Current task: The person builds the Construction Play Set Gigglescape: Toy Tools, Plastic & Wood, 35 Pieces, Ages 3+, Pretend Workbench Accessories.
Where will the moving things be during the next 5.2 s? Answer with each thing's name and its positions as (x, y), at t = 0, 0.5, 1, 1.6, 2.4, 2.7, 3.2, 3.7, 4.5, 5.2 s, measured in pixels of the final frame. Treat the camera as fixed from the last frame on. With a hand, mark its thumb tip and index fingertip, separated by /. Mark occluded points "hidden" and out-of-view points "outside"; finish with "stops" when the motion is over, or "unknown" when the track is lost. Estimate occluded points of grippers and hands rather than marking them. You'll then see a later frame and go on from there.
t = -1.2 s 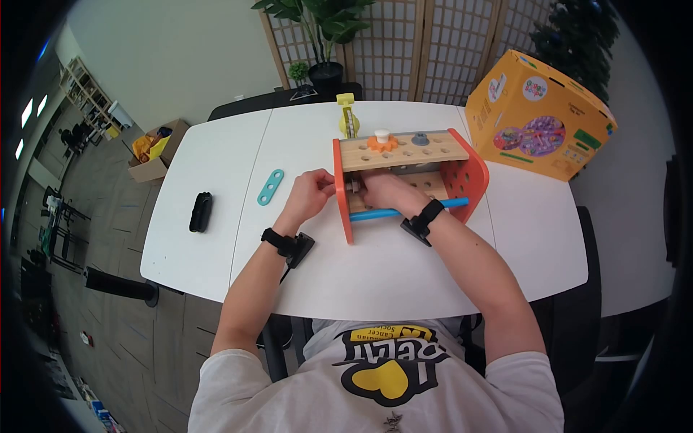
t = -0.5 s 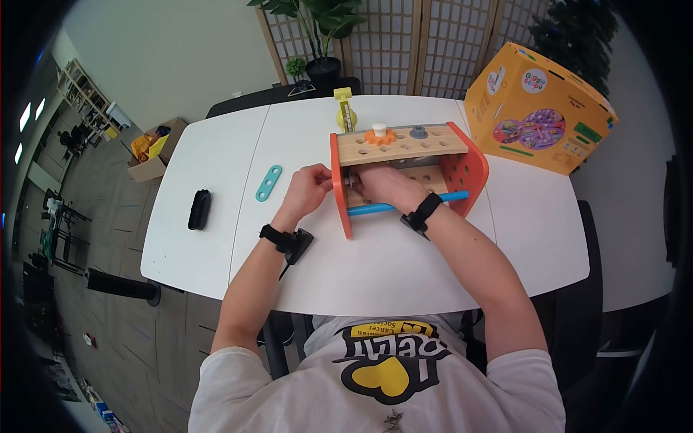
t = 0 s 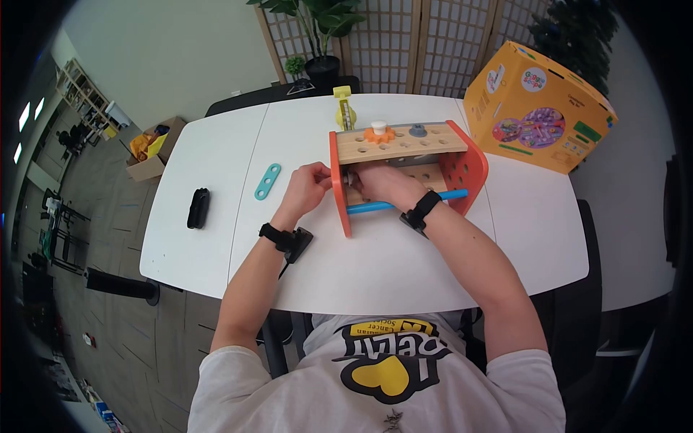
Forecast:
toy workbench with orange sides: (405, 165) (405, 165) (405, 165) (405, 165) (405, 165) (405, 165) (405, 165) (405, 165) (405, 165) (400, 149)
left hand: (331, 180)/(331, 177) (331, 180)/(331, 178) (332, 180)/(330, 177) (332, 180)/(331, 178) (332, 179)/(331, 177) (332, 180)/(330, 177) (332, 179)/(330, 177) (331, 180)/(331, 178) (313, 146)/(323, 166) (330, 149)/(328, 140)
right hand: (361, 184)/(359, 180) (359, 184)/(357, 182) (358, 184)/(354, 180) (358, 185)/(357, 182) (352, 181)/(349, 174) (355, 189)/(350, 178) (354, 182)/(351, 176) (355, 184)/(350, 174) (464, 136)/(462, 128) (468, 136)/(453, 131)

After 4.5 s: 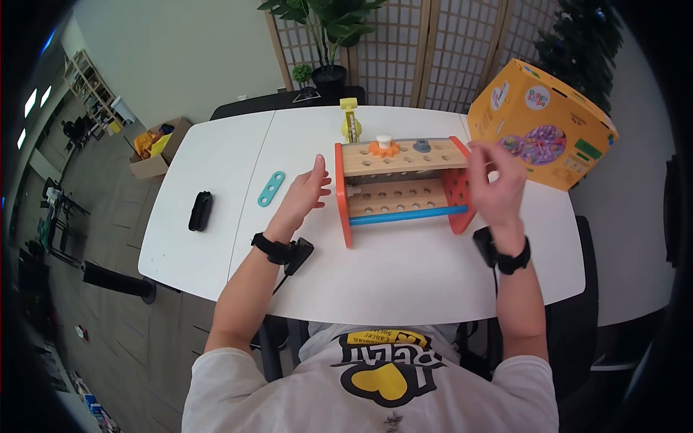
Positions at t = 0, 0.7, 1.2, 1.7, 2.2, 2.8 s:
toy workbench with orange sides: (407, 179) (403, 163) stops
teal three-hole strip: (272, 188) (272, 188) (272, 188) (275, 184) (304, 152) (361, 162)
left hand: (319, 157)/(327, 176) (336, 160)/(333, 151) (346, 203)/(337, 148) (288, 198)/(280, 178) (297, 172)/(297, 153) (340, 172)/(349, 148)
right hand: (467, 153)/(465, 146) (471, 152)/(456, 147) (458, 195)/(465, 157) stops

